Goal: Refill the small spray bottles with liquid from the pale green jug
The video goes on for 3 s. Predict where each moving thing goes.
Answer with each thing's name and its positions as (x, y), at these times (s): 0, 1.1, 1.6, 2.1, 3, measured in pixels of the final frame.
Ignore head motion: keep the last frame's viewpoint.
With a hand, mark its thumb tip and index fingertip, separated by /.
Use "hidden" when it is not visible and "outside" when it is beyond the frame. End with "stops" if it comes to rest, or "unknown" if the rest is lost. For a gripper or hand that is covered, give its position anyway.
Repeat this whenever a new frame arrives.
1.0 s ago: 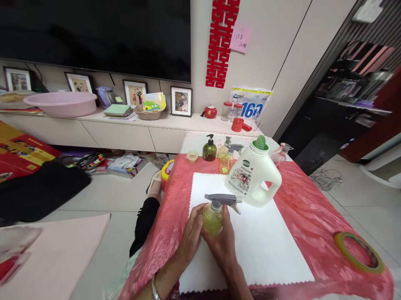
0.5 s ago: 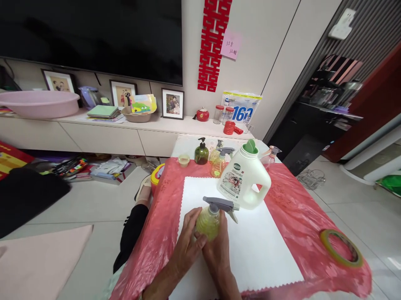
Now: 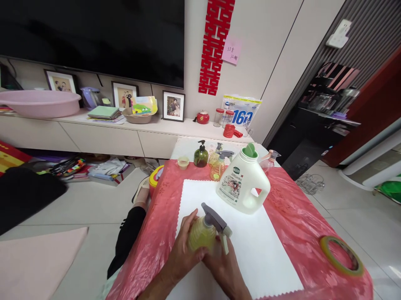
yellow spray bottle with grey trigger: (203, 235) (292, 200) hidden hidden (276, 176)
left hand: (205, 247)/(197, 212) (210, 250)/(214, 236) (207, 249)/(215, 237) (207, 249)/(214, 237) (208, 207)/(209, 200)
right hand: (204, 247)/(211, 220) (282, 196)/(301, 193) unknown

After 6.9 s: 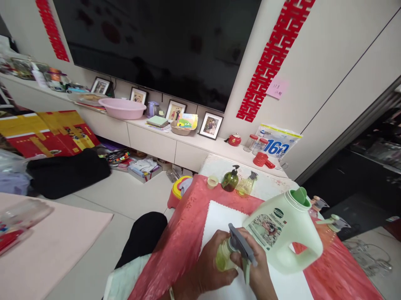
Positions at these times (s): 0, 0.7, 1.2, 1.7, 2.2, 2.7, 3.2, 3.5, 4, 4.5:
small yellow spray bottle body: (225, 256) (225, 258) (225, 259) (226, 258) (226, 257) (226, 258) (228, 258) (222, 246) (224, 252) (225, 250)
grey and green trigger spray head: (242, 245) (240, 246) (240, 246) (240, 246) (239, 244) (239, 249) (330, 243) (279, 251) (237, 292) (237, 293)
left hand: (234, 279)/(233, 245) (237, 278)/(233, 241) (236, 279)/(232, 241) (236, 278)/(232, 239) (237, 278)/(232, 240) (237, 280)/(232, 239) (236, 279)/(232, 240) (231, 262)/(224, 232) (236, 271)/(227, 235) (238, 270)/(227, 234)
right hand: (233, 255)/(230, 237) (231, 254)/(230, 233) (234, 251)/(230, 231) (235, 252)/(231, 231) (234, 249)/(230, 234) (232, 250)/(229, 237) (297, 236)/(307, 223) (279, 259)/(278, 242) (256, 296)/(248, 282) (302, 261)/(312, 252)

